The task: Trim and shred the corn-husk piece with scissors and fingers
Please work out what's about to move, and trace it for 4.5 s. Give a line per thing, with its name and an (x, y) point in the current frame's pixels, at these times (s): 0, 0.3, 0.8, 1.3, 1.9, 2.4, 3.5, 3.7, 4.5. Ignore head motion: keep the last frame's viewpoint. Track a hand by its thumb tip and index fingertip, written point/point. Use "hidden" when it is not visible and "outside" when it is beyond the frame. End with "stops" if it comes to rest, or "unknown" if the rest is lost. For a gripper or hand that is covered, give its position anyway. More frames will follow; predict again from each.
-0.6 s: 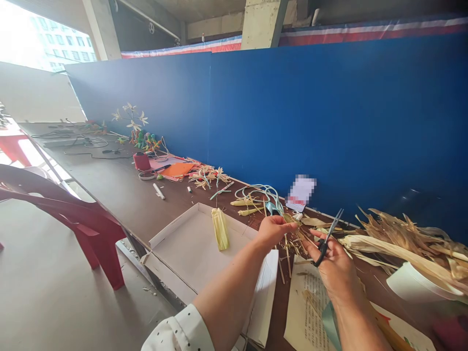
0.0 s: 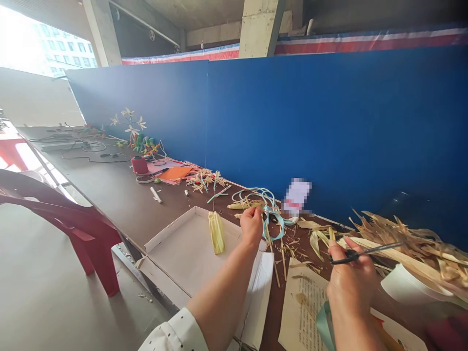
black-handled scissors: (358, 254) (379, 263) (383, 265) (334, 249) (323, 245) (320, 245) (296, 247) stops
small corn-husk piece: (331, 236) (350, 238) (354, 240) (317, 236) (300, 232) (297, 228) (290, 219) stops
left hand: (262, 207)/(264, 216) (283, 217)/(283, 221) (338, 213)/(329, 204) (322, 237)/(312, 240) (305, 230)/(297, 235) (300, 226)/(295, 229) (291, 218)/(289, 220) (292, 219)/(289, 221) (288, 218)/(286, 221)
right hand: (331, 239)/(345, 235) (350, 242)/(367, 241) (359, 245)/(372, 245) (314, 238)/(324, 230) (302, 240)/(310, 231) (301, 239)/(303, 232) (289, 243)/(283, 249) (289, 242)/(284, 251) (289, 245)/(284, 247)

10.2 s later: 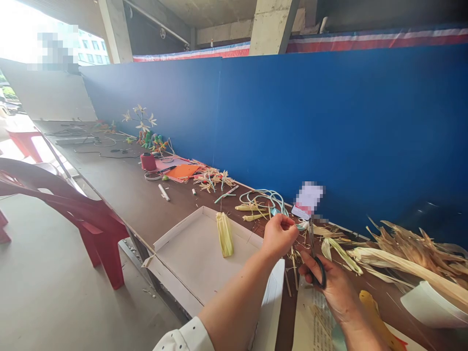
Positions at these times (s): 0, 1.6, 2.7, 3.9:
black-handled scissors: (312, 254) (340, 256) (310, 257) (310, 259)
small corn-husk piece: (298, 227) (314, 250) (299, 225) (299, 228)
left hand: (295, 228)/(293, 226) (318, 251)/(306, 250) (302, 221)/(295, 227) (297, 220)/(294, 226)
right hand: (302, 255)/(301, 259) (318, 251)/(322, 238) (302, 253)/(293, 256) (300, 255)/(293, 257)

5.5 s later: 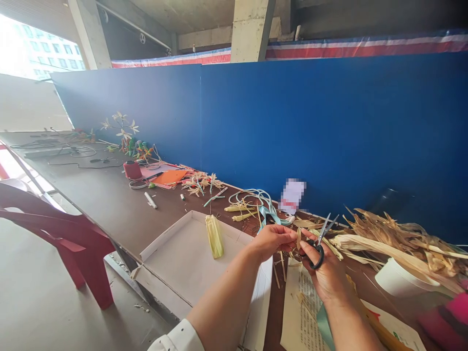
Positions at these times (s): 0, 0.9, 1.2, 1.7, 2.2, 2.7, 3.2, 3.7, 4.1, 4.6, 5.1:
black-handled scissors: (318, 245) (318, 245) (303, 245) (292, 248) (293, 248) (295, 248) (295, 248) (296, 248) (296, 248) (304, 246) (296, 248)
small corn-husk piece: (299, 237) (302, 238) (290, 225) (283, 220) (285, 221) (287, 221) (287, 222) (289, 226) (291, 226) (292, 232) (288, 224)
left hand: (300, 235)/(297, 239) (302, 239)/(304, 242) (292, 223)/(287, 228) (285, 217)/(282, 223) (287, 218)/(283, 224) (290, 218)/(285, 224) (291, 220)/(286, 226) (293, 224)/(287, 230) (295, 223)/(287, 229) (295, 225)/(290, 231) (291, 223)/(287, 225)
right hand: (301, 240)/(300, 229) (303, 244)/(302, 235) (294, 242)/(290, 244) (283, 249)/(277, 247) (286, 246)/(279, 246) (284, 249)/(280, 247) (285, 250)/(280, 248) (286, 247)/(288, 260) (285, 246)/(282, 251) (293, 243)/(292, 245) (287, 247)/(283, 249)

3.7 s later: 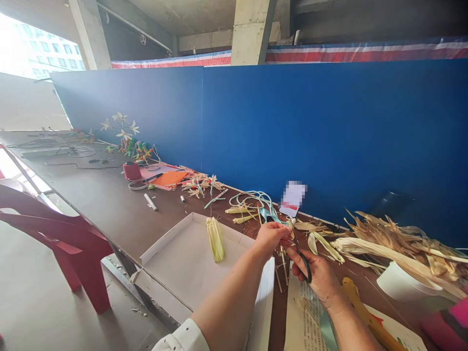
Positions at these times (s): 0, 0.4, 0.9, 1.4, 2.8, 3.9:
right hand: (288, 250)/(290, 264) (288, 250)/(284, 255) (296, 247)/(294, 248) (289, 250)/(285, 252) (291, 252)/(289, 255) (291, 253)/(291, 258)

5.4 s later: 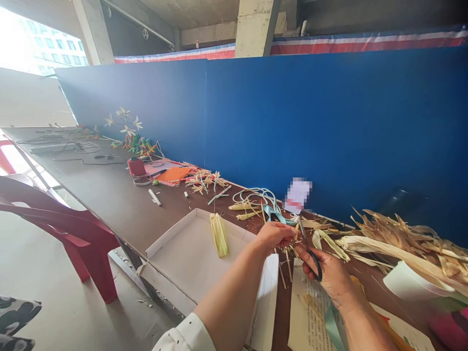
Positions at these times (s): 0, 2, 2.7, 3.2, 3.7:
black-handled scissors: (309, 251) (301, 249) (321, 243) (390, 270) (398, 303)
small corn-husk piece: (298, 231) (299, 231) (297, 225) (291, 221) (300, 232)
left hand: (301, 231)/(297, 233) (299, 234)/(300, 235) (303, 225)/(299, 228) (295, 220)/(293, 224) (303, 233)/(298, 236)
right hand: (297, 249)/(296, 253) (304, 255)/(303, 247) (318, 248)/(323, 241) (392, 276)/(396, 278) (385, 302)/(413, 331)

